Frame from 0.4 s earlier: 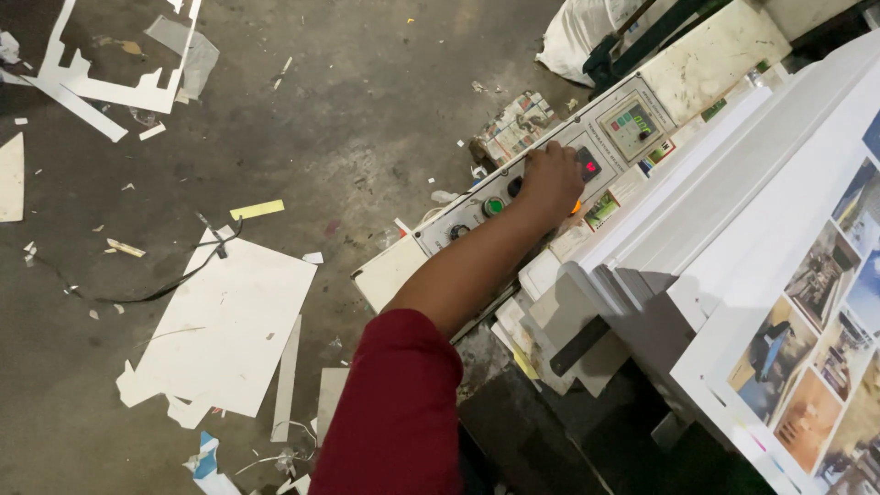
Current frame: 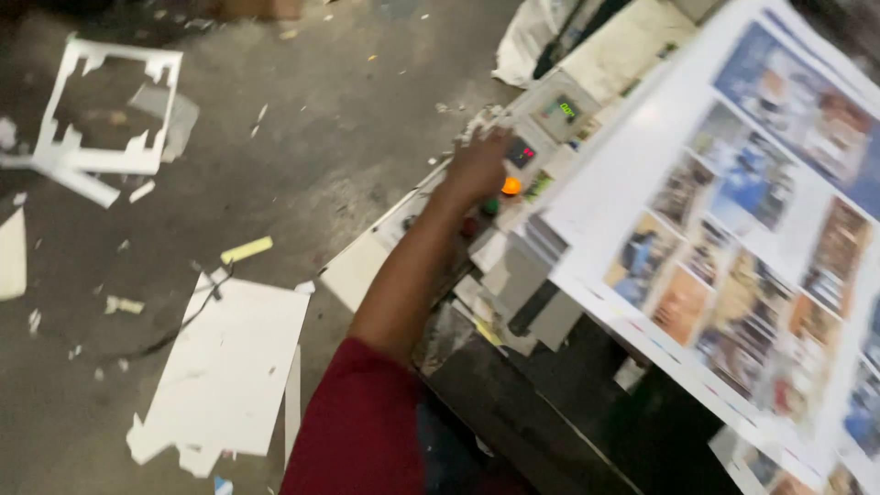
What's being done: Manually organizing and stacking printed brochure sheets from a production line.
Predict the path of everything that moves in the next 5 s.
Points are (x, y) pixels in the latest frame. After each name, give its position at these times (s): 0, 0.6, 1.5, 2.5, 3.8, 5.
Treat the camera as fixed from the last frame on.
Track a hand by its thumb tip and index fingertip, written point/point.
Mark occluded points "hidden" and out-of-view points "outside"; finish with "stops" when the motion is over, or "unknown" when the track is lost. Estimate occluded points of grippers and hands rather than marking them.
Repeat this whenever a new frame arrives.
printed brochure sheet: (784, 470) (801, 419) (801, 474) (817, 435) outside outside
printed brochure sheet: (749, 227) (749, 227) (749, 227) (749, 227) outside outside
left hand: (488, 165)/(502, 131) (378, 261)/(358, 257) (388, 225)/(375, 218) (384, 233)/(373, 221) outside (393, 229)/(377, 220)
right hand: outside/(799, 472) outside outside outside outside outside

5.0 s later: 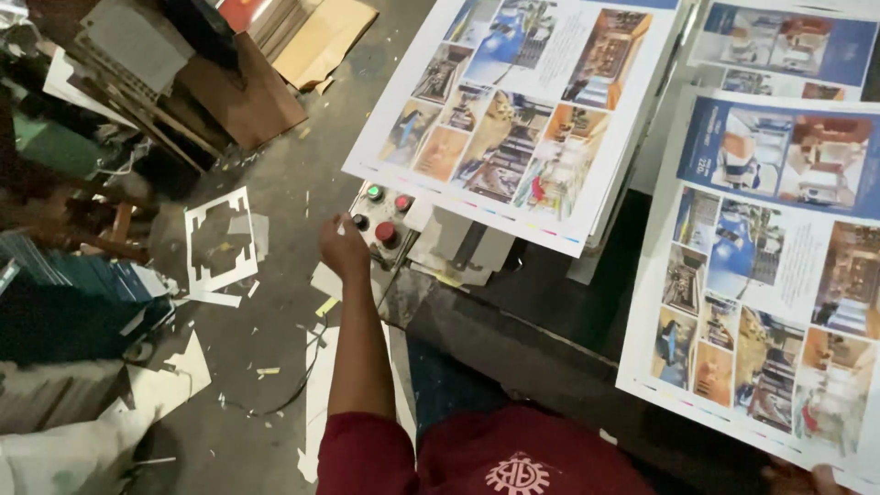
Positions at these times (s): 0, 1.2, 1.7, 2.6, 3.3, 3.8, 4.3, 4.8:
printed brochure sheet: (763, 261) (792, 274) (817, 252) outside stops
printed brochure sheet: (516, 83) (516, 83) (516, 83) (513, 39) (693, 119) (786, 218) (780, 279) (785, 250)
printed brochure sheet: hidden hidden hidden hidden (532, 24) (532, 24) (609, 31) (612, 35)
left hand: (347, 217)/(338, 217) (356, 223)/(342, 226) (340, 226)/(320, 229) (495, 235)/(493, 196) (718, 383)/(721, 327) (516, 238)/(500, 192) (510, 223)/(500, 188) (500, 213)/(505, 187)
right hand: (797, 440)/(802, 409) (790, 463)/(787, 442) (769, 429)/(763, 411) (770, 353)/(770, 335) (736, 334)/(729, 302) (806, 415)/(794, 391) (781, 449)/(780, 426) (738, 396)/(730, 383)

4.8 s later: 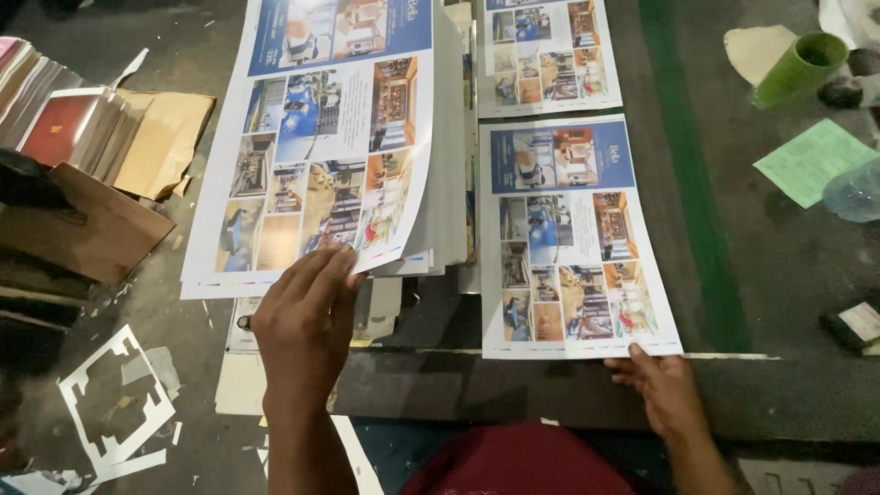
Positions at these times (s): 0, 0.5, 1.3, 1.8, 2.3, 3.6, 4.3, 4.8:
printed brochure sheet: (571, 234) (548, 57) (548, 57) (548, 57) (548, 57) (548, 57) hidden hidden
printed brochure sheet: (327, 127) (324, 139) (493, 192) (590, 218) (588, 261) (540, 83) stops
printed brochure sheet: hidden hidden (278, 139) (278, 139) (326, 118) (369, 166) (503, 212) (612, 252)
left hand: (353, 275)/(346, 252) (379, 280)/(367, 259) (481, 345)/(459, 302) (368, 291)/(327, 245) (330, 261)/(320, 229) (454, 296)/(441, 279) (186, 345)/(179, 336) (253, 324)/(228, 333)
right hand: (635, 348)/(627, 338) (629, 331)/(625, 316) (633, 321)/(616, 303) (687, 364)/(676, 349) (686, 386)/(676, 372) (594, 319)/(589, 297) (651, 338)/(640, 311) (705, 381)/(708, 345)

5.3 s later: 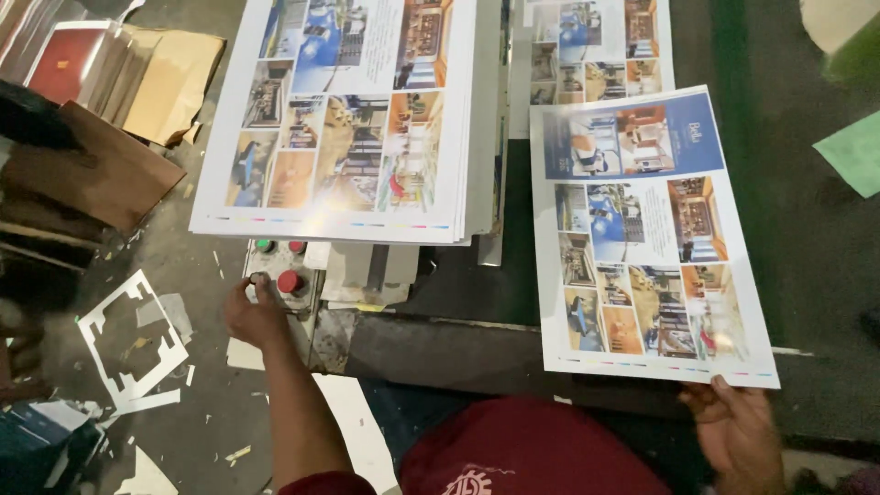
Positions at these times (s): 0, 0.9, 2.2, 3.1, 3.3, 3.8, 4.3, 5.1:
printed brochure sheet: (643, 234) (636, 209) outside outside outside outside outside hidden
printed brochure sheet: (344, 76) (344, 76) (350, 63) (563, 124) (602, 163) (619, 197) (609, 130) outside
printed brochure sheet: hidden hidden hidden (389, 46) (389, 46) (387, 53) (362, 61) (663, 140)
left hand: (262, 279)/(249, 282) (223, 262)/(198, 246) (369, 238)/(364, 206) (581, 359)/(575, 312) (442, 279)/(422, 246) (392, 250)/(376, 222) (359, 242)/(360, 220) (567, 335)/(554, 298)
right hand: (716, 379)/(720, 353) (669, 340)/(666, 327) (606, 301)/(592, 282) (660, 284)/(641, 264) (703, 320)/(689, 305) (683, 316)/(672, 304) (661, 236)/(654, 233) (666, 291)/(646, 274)

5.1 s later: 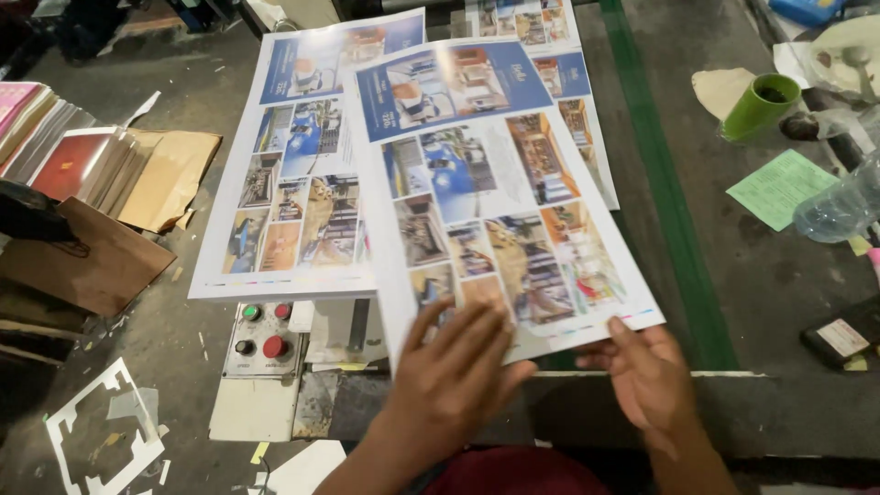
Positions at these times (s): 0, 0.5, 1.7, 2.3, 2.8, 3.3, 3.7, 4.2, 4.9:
printed brochure sheet: (488, 193) (581, 244) (532, 96) stops
printed brochure sheet: (303, 158) (303, 158) (327, 149) (391, 154) (497, 194) (581, 275) (551, 248) (540, 209) (540, 209)
printed brochure sheet: hidden hidden hidden (248, 190) (248, 190) (340, 144) (334, 152) (346, 176) (490, 215)
left hand: (519, 360)/(503, 328) (386, 299)/(350, 268) (323, 263)/(314, 258) (454, 295)/(440, 285) (505, 364)/(491, 334) (367, 300)/(353, 281) (352, 291)/(346, 279) (390, 292)/(383, 286) (499, 362)/(485, 332)
right hand: (616, 324)/(598, 310) (686, 380)/(673, 368) (633, 345)/(629, 327) (550, 322)/(533, 300) (638, 327)/(624, 315) (687, 394)/(675, 383) (635, 350)/(627, 343) (624, 339)/(627, 318) (636, 342)/(623, 324)

